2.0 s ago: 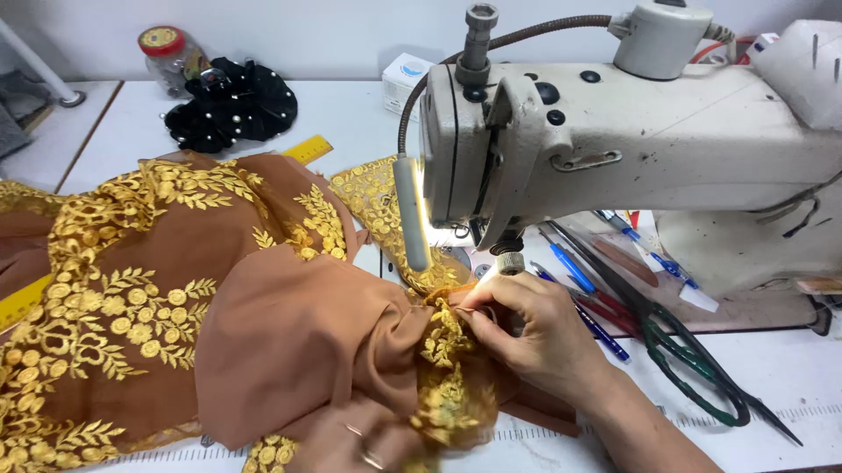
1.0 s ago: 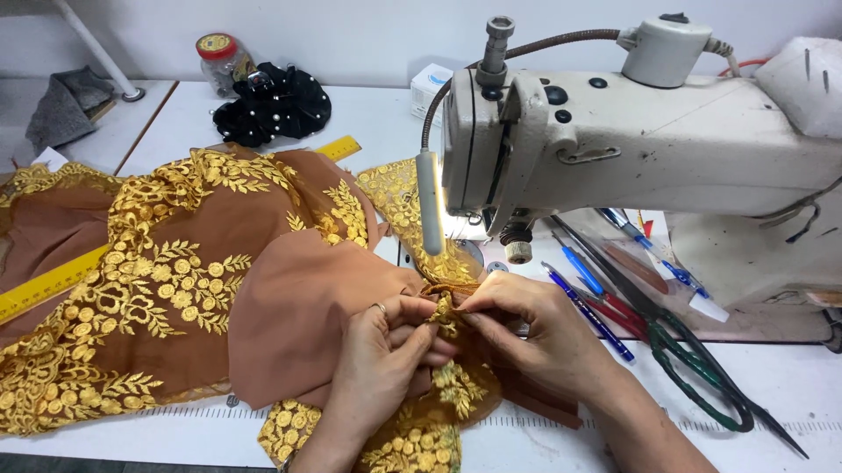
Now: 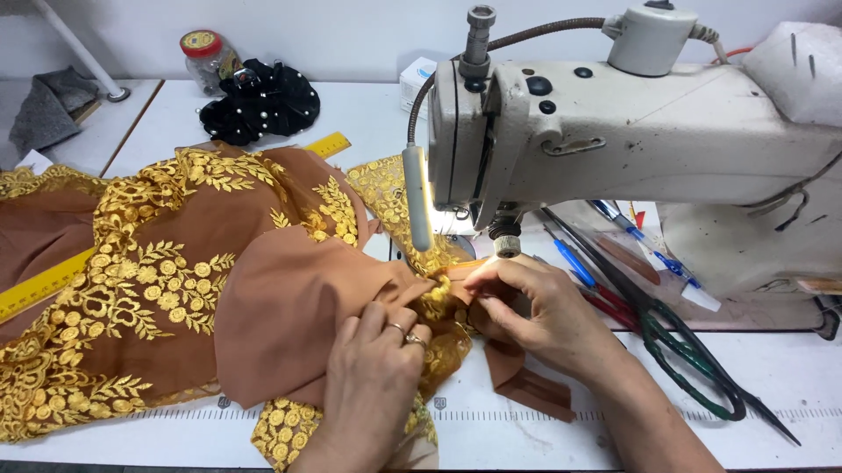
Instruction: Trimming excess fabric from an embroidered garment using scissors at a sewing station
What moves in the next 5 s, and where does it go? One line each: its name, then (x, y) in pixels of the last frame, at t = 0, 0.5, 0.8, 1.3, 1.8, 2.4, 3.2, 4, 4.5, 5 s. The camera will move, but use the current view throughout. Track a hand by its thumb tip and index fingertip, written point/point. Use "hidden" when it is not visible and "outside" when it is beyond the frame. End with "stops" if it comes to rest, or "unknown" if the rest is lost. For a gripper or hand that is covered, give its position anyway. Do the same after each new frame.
left hand: (424, 352)/(420, 340) (447, 326)/(454, 288) (430, 325)/(447, 298) (483, 424)/(471, 372) (484, 357)/(451, 349) (443, 357)/(435, 374) (381, 393)/(390, 361) (359, 366)/(389, 328) (466, 354)/(429, 308) (442, 342)/(425, 340)
right hand: (483, 300)/(468, 289) (489, 297)/(470, 291) (498, 317)/(477, 283) (498, 297)/(496, 305) (485, 309)/(482, 317) (484, 302)/(477, 303) (469, 295)/(480, 313) (460, 299)/(473, 315) (462, 301)/(475, 316) (458, 307)/(471, 321)

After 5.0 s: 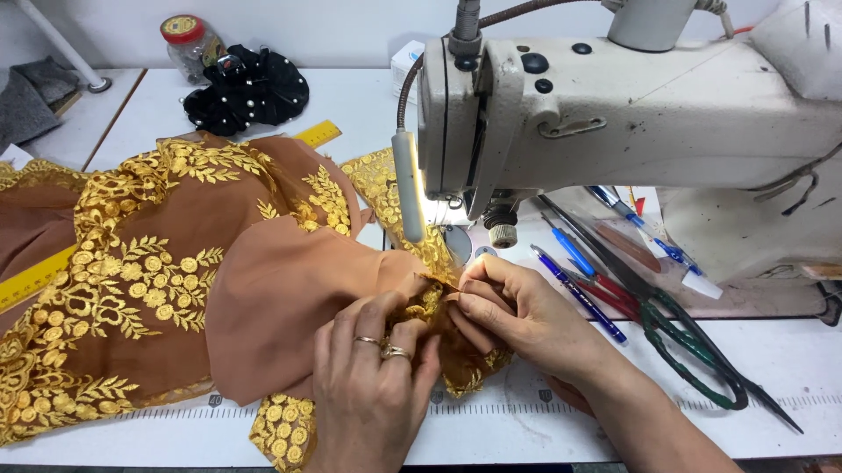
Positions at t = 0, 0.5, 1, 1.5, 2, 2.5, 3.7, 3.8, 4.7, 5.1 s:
left hand: (437, 333)/(420, 331) (405, 324)/(400, 340) (396, 330)/(415, 332) (426, 311)/(414, 292) (421, 299)/(424, 295) (424, 296)/(423, 300) (424, 296)/(417, 306) (424, 298)/(418, 307) (417, 287)/(416, 303) (415, 286)/(412, 300)
right hand: (453, 297)/(467, 310) (457, 301)/(466, 300) (455, 305)/(469, 308) (459, 301)/(462, 301) (446, 319)/(459, 300) (451, 300)/(449, 295) (458, 290)/(456, 287) (467, 282)/(467, 277) (448, 300)/(438, 279) (441, 306)/(437, 295)

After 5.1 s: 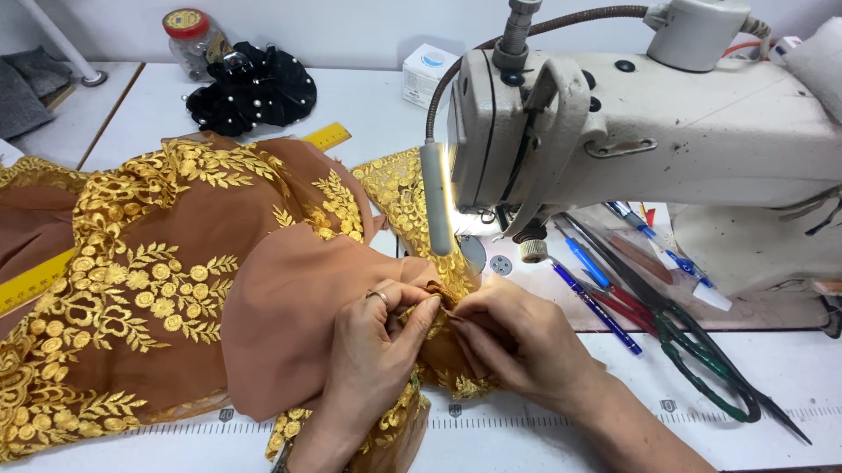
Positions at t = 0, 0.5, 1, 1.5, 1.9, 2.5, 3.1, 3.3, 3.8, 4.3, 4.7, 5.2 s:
left hand: (433, 302)/(429, 317) (440, 306)/(436, 320) (434, 304)/(435, 318) (433, 302)/(434, 314) (433, 304)/(436, 314) (435, 305)/(442, 314) (441, 309)/(452, 314) (442, 310)/(451, 314) (439, 309)/(450, 314) (437, 306)/(449, 311) stops
right hand: (462, 325)/(458, 314) (472, 317)/(464, 309) (474, 304)/(474, 303) (483, 301)/(489, 311) (480, 302)/(481, 308) (468, 310)/(465, 303) (462, 313)/(458, 300) (465, 311)/(460, 304) (467, 313)/(462, 306) (470, 309)/(468, 303) (461, 305)/(469, 309) (461, 308)/(471, 316)

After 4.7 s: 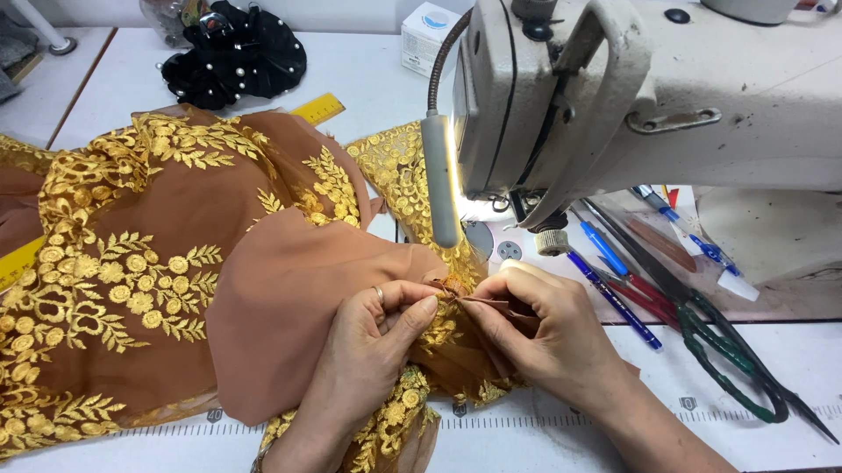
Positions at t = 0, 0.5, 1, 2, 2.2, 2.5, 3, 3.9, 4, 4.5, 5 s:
left hand: (436, 302)/(448, 305) (446, 310)/(447, 306) (440, 305)/(447, 307) (438, 303)/(444, 304) (439, 304)/(445, 304) (440, 304)/(446, 305) (440, 305)/(446, 304) (439, 304)/(443, 303) (440, 304)/(444, 303) (423, 285)/(437, 313) (423, 284)/(436, 312)
right hand: (467, 304)/(477, 307) (467, 307)/(478, 316) (472, 300)/(481, 311) (466, 335)/(456, 328) (466, 339)/(457, 330) (464, 341)/(459, 335) (468, 332)/(474, 337) (466, 336)/(479, 336) (467, 335)/(476, 334) stops

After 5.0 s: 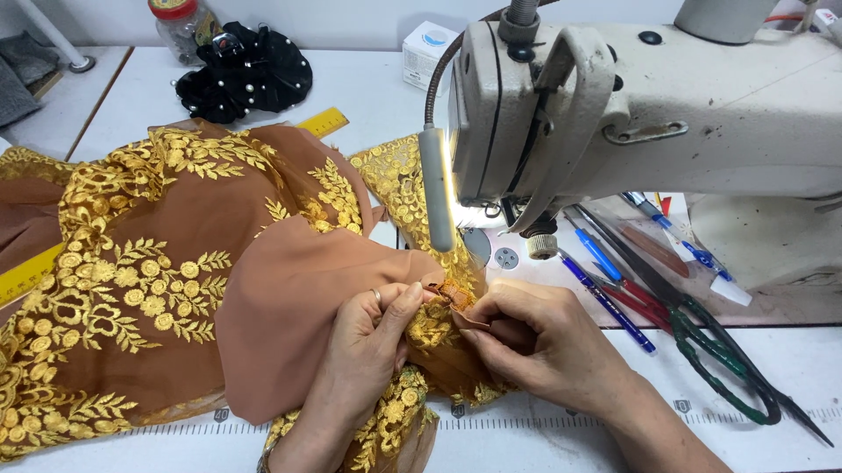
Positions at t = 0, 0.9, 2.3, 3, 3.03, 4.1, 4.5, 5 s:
red-handled thread snips: (638, 301) (638, 301) (631, 295) (476, 379) (467, 376) (463, 327) (461, 324) (458, 320)
large green-handled tailor's scissors: (678, 306) (689, 308) (720, 318) (677, 302) stops
left hand: (420, 288)/(433, 315) (438, 311)/(439, 313) stops
right hand: (468, 334)/(470, 329) (660, 303)/(649, 298) (660, 323)/(660, 310) (470, 396)/(445, 352) (462, 395)/(435, 350) (467, 354)/(466, 299) (464, 350)/(463, 298) (464, 348)/(468, 299)

